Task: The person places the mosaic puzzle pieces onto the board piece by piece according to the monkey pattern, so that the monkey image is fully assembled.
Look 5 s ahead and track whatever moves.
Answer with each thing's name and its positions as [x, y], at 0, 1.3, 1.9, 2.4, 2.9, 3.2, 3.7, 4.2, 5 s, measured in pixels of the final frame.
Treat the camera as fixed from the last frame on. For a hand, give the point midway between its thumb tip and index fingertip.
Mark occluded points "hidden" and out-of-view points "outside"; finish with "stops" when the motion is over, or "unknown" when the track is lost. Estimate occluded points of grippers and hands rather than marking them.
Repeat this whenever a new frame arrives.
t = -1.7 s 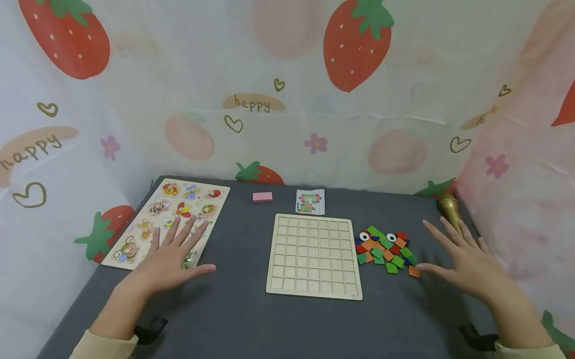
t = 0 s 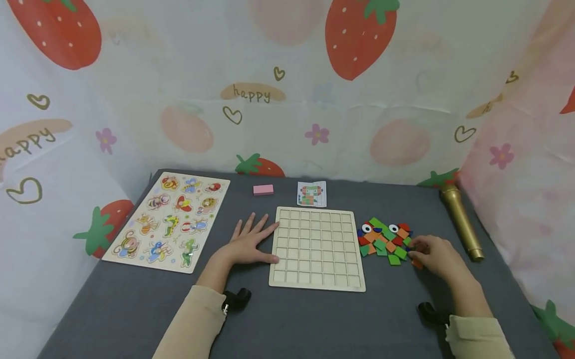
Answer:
blue semicircle tile: [410, 255] [387, 233] [359, 235] [350, 237] stops
orange square tile: [371, 248] [371, 248] [371, 248] [371, 248] [371, 248] [371, 248] [371, 248] [372, 251] [369, 235]
right hand: [395, 248] [376, 233] [351, 231] [343, 228] [338, 229] [341, 227] [357, 233] [361, 246] [361, 233]

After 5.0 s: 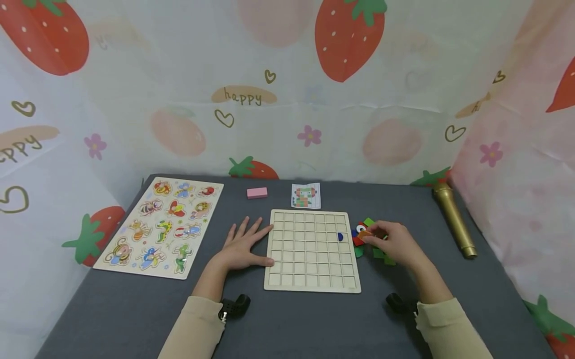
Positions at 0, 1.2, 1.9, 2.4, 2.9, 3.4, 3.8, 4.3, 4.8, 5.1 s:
orange square tile: [364, 235] [332, 234] stops
red quarter-circle tile: [358, 241] [358, 241] [358, 241] [358, 241] [358, 240] [361, 238] [361, 228] [345, 227] [335, 223] [332, 224]
right hand: [356, 233] [326, 228] [327, 229] [349, 228] [347, 236] [349, 237] [351, 233] [338, 224] [328, 220] [325, 220]

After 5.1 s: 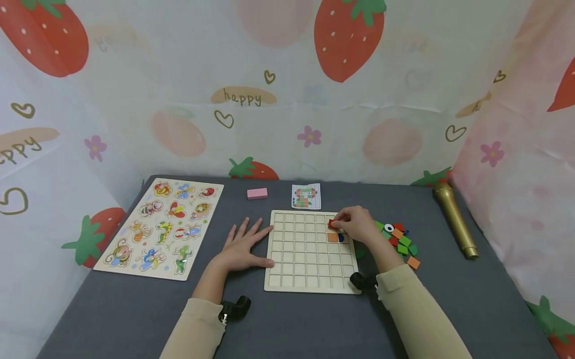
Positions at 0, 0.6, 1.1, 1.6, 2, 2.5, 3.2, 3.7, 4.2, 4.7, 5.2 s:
red quarter-circle tile: hidden hidden hidden hidden hidden [369, 231] [365, 228] [366, 228] [369, 220] [365, 224] [345, 240]
right hand: [325, 220] [324, 224] [325, 224] [331, 222] [347, 211] [355, 219] [354, 225] [355, 226] [358, 220] [351, 224] [338, 234]

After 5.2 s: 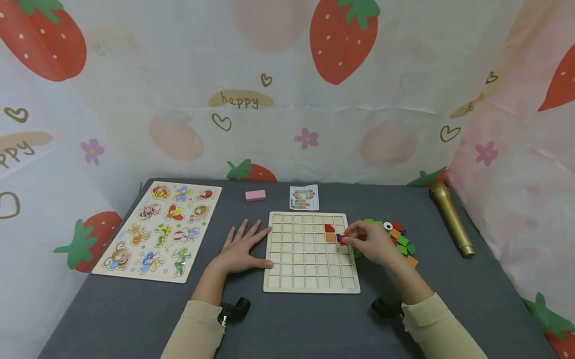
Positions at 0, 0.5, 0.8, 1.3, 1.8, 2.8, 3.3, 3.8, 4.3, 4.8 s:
red quarter-circle tile: [343, 240] [334, 246] stops
green square tile: hidden [386, 245] [386, 245] [386, 245] [386, 245] [386, 245] [386, 244] [385, 236] [368, 235] [346, 235]
right hand: [336, 234] [329, 238] [327, 239] [324, 240] [326, 239] [364, 236] [373, 241] [374, 239] [359, 230] [339, 229]

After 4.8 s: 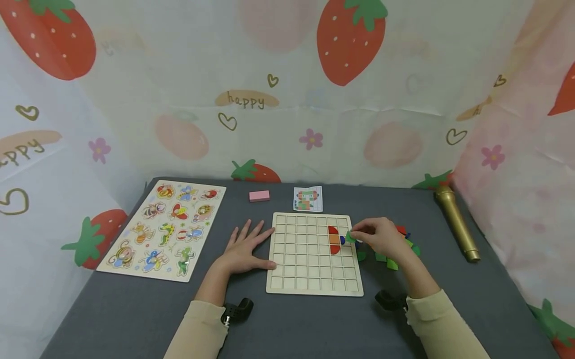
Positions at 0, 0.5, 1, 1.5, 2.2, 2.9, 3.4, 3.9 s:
green square tile: [349, 237] [329, 243] [325, 245] stops
right hand: [343, 231] [326, 237] [319, 239] [317, 243] [341, 232] [351, 233] [353, 236] [347, 230]

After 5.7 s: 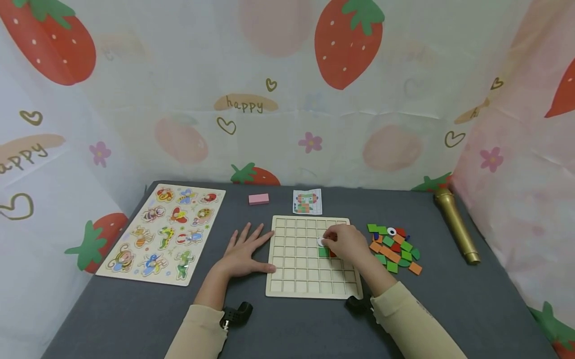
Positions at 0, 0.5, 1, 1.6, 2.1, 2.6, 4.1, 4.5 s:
light green tile: [382, 229] [382, 229] [382, 229] [382, 229] [382, 229] [382, 229] [364, 222] [352, 227]
right hand: [316, 237] [316, 236] [321, 235] [331, 227] [364, 218] [371, 223] [356, 217] [346, 220]

